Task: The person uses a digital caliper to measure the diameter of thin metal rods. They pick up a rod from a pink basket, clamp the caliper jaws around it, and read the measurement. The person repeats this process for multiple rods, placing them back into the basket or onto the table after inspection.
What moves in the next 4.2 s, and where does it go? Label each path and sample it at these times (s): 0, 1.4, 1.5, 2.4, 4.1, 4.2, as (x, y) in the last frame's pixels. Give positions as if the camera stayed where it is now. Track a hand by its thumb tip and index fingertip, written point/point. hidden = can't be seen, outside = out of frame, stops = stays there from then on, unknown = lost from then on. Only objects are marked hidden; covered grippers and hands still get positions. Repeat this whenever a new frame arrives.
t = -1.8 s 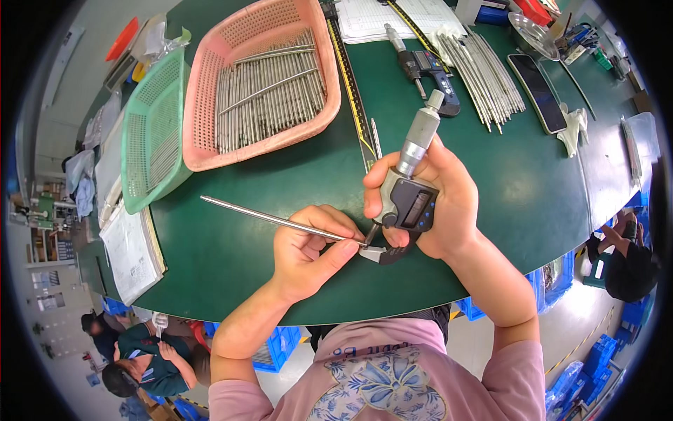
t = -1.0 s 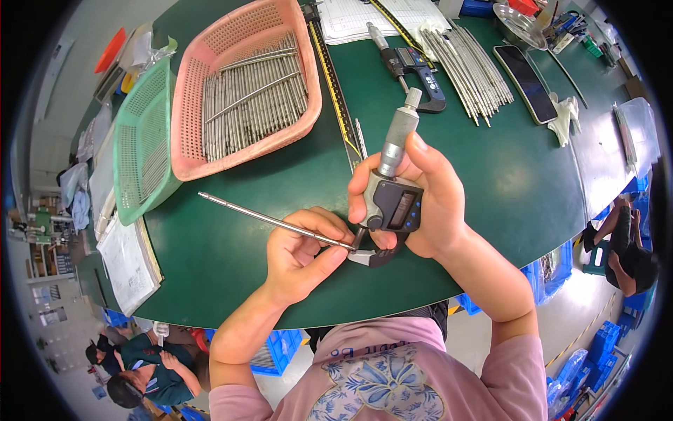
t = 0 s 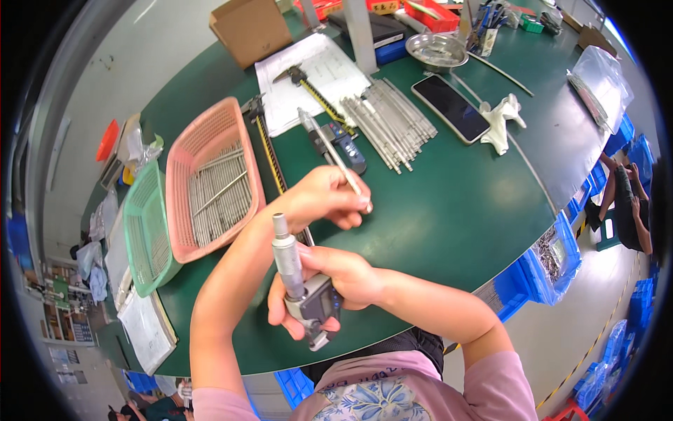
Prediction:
grey digital micrometer: (305, 289) (307, 260) (308, 255) (318, 247) (311, 253) (311, 253)
thin metal rod: (220, 193) (181, 219) (197, 244) (247, 276) (253, 287) (254, 287)
left hand: (368, 199)/(364, 197) (195, 217)/(201, 214) (211, 238)/(220, 233) (262, 281)/(270, 277) (297, 301)/(290, 289) (297, 301)/(290, 289)
right hand: (300, 239)/(277, 319) (307, 218)/(284, 265) (316, 204)/(284, 254) (329, 195)/(295, 242) (311, 204)/(295, 253) (311, 205)/(294, 253)

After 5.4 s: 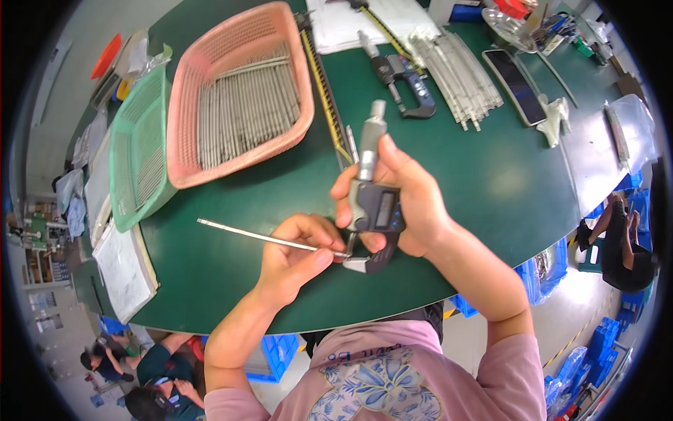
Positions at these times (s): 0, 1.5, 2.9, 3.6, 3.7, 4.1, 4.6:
grey digital micrometer: (373, 194) (359, 209) (379, 197) stops
left hand: (329, 253)/(325, 238) (281, 224)/(292, 217) (317, 244)/(324, 240) (324, 245)/(324, 239) (328, 245)/(324, 238) (329, 250)/(322, 235) (334, 255)/(328, 241)
right hand: (389, 135)/(344, 193) (350, 174)/(334, 200) (408, 137)/(348, 198) (405, 136)/(347, 193) (403, 135)/(346, 193) (396, 138)/(345, 190) (392, 138)/(349, 196)

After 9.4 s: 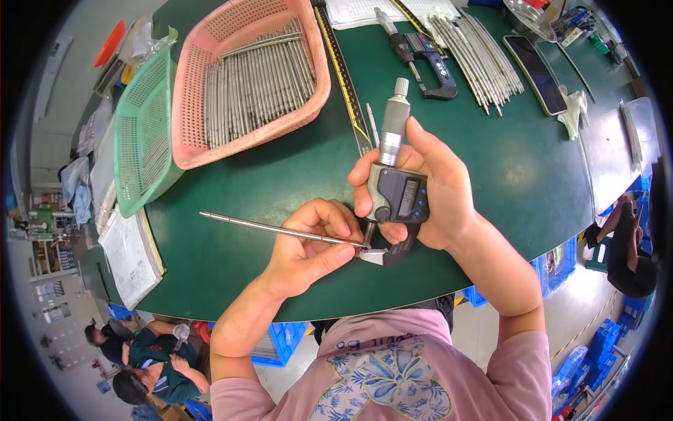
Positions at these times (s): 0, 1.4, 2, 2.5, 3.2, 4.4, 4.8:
grey digital micrometer: (395, 180) (393, 182) (394, 182) (391, 183) (392, 185) (372, 211) (370, 210)
thin metal rod: (284, 230) (283, 237) (284, 237) (285, 241) (286, 244) (281, 288) (268, 260)
left hand: (351, 250)/(342, 232) (350, 251)/(343, 228) (350, 253)/(346, 232) (349, 256)/(344, 242) (350, 260)/(346, 241) (333, 259)/(328, 257) (330, 245)/(318, 233)
right hand: (417, 117)/(360, 180) (413, 117)/(360, 183) (410, 119)/(362, 191) (406, 121)/(357, 187) (407, 121)/(361, 195) (351, 248)/(346, 235) (354, 228)/(346, 225)

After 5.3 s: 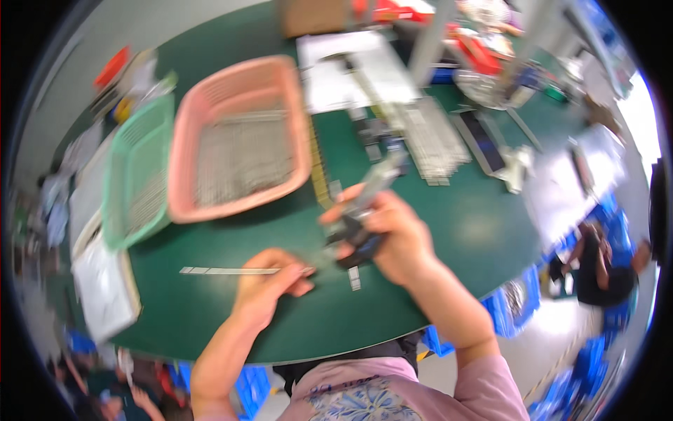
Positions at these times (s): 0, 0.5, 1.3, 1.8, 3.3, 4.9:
grey digital micrometer: (360, 214) (343, 231) (324, 302) (295, 310) (308, 301) (318, 278)
thin metal rod: (247, 270) (255, 275) (257, 198) (424, 122) hidden hidden
thin metal rod: (250, 116) (250, 116) (250, 116) hidden hidden (203, 201)
left hand: (294, 265)/(291, 268) (279, 263)/(282, 268) (295, 199)/(280, 230) (436, 144)/(418, 147) (225, 126)/(235, 114) (189, 188)/(198, 185)
right hand: (371, 217)/(342, 194) (349, 221)/(320, 215) (338, 296)/(302, 319) (300, 302)/(276, 327) (320, 300)/(282, 313) (306, 281)/(291, 283)

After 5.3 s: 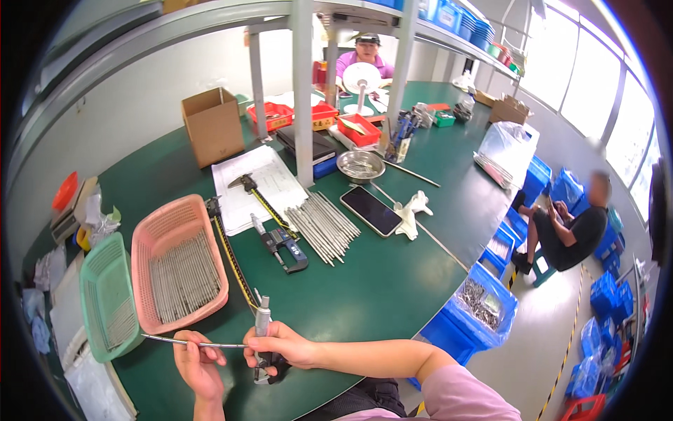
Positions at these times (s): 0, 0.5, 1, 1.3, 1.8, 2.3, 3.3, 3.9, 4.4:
grey digital micrometer: (263, 342) (269, 340) (277, 322) stops
thin metal rod: (195, 342) (198, 350) (208, 346) (212, 345) (213, 346) (214, 345) (216, 351) stops
left hand: (188, 341)/(198, 341) (227, 349)/(227, 344) (238, 350)/(242, 346) (244, 351)/(247, 349) (247, 353)/(250, 351) (246, 353)/(249, 350) (259, 361)/(251, 351) (263, 359)/(258, 355) (264, 365)/(260, 357)
right hand: (251, 341)/(252, 352) (256, 336)/(255, 348) (289, 279)/(262, 319) (291, 278)/(263, 316) (286, 282)/(264, 320) (291, 279)/(262, 320) (282, 282)/(262, 321) stops

